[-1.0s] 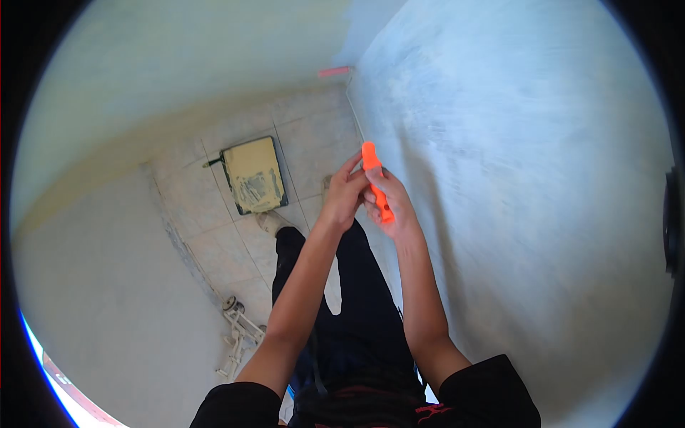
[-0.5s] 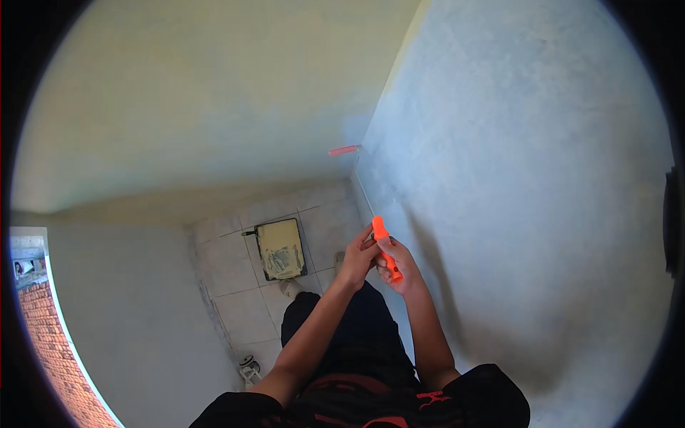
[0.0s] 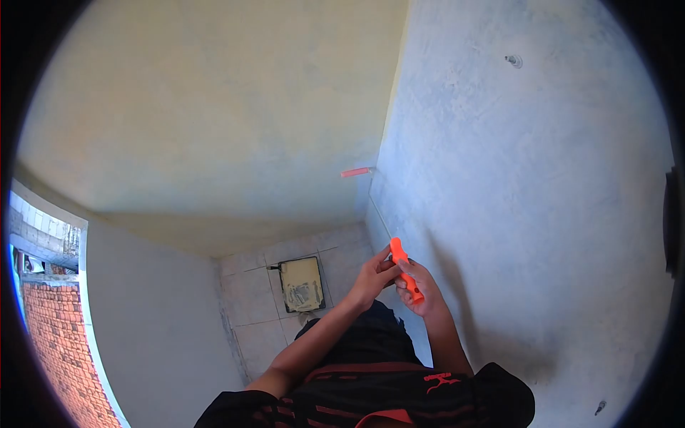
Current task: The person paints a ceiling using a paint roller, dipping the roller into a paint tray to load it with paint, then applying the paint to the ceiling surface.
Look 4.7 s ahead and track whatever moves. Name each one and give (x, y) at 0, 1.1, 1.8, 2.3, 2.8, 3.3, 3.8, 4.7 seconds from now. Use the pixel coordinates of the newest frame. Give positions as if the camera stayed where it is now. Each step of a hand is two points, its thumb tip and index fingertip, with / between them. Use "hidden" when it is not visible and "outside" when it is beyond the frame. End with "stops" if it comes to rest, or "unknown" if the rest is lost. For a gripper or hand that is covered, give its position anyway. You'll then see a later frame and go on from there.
paint roller with orange handle: (396, 244) (366, 241) (368, 221) (389, 239) (359, 276) (308, 303) (307, 316) (291, 313)
left hand: (401, 264)/(398, 245) (375, 252)/(377, 249) (370, 238)/(373, 228) (387, 278)/(384, 240) (354, 313)/(356, 274) (278, 314)/(282, 312) (293, 335)/(296, 338) (280, 325)/(284, 329)
right hand: (404, 258)/(398, 265) (378, 241)/(371, 257) (370, 232)/(372, 240) (395, 275)/(384, 260) (362, 299)/(354, 294) (314, 306)/(309, 310) (307, 320)/(313, 328) (292, 317)/(293, 326)

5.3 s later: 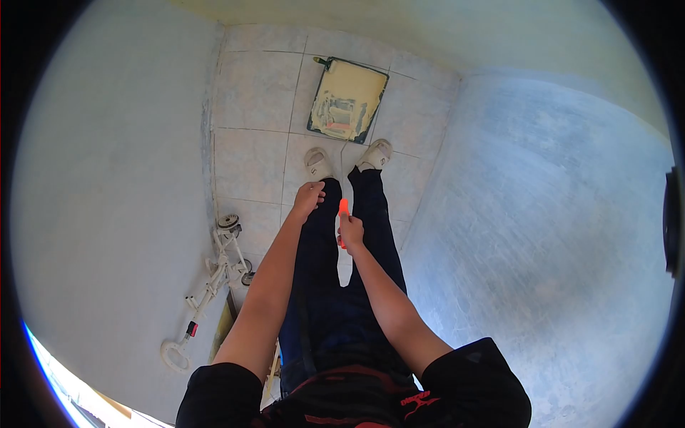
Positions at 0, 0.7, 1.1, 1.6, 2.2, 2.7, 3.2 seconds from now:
paint roller with orange handle: (344, 202) (337, 179) (338, 184) (336, 188) (346, 185) (351, 185) (353, 190)
left hand: (323, 182)/(324, 186) (320, 163)/(318, 167) (317, 160)/(316, 163) (321, 161)/(320, 165) (320, 149)/(320, 154) (320, 165)/(318, 167) (318, 160)/(316, 163)
right hand: (344, 209)/(339, 223) (335, 188)/(331, 201) (335, 192)/(332, 205) (333, 196)/(328, 209) (346, 191)/(339, 208) (353, 191)/(347, 208) (356, 195)/(350, 212)

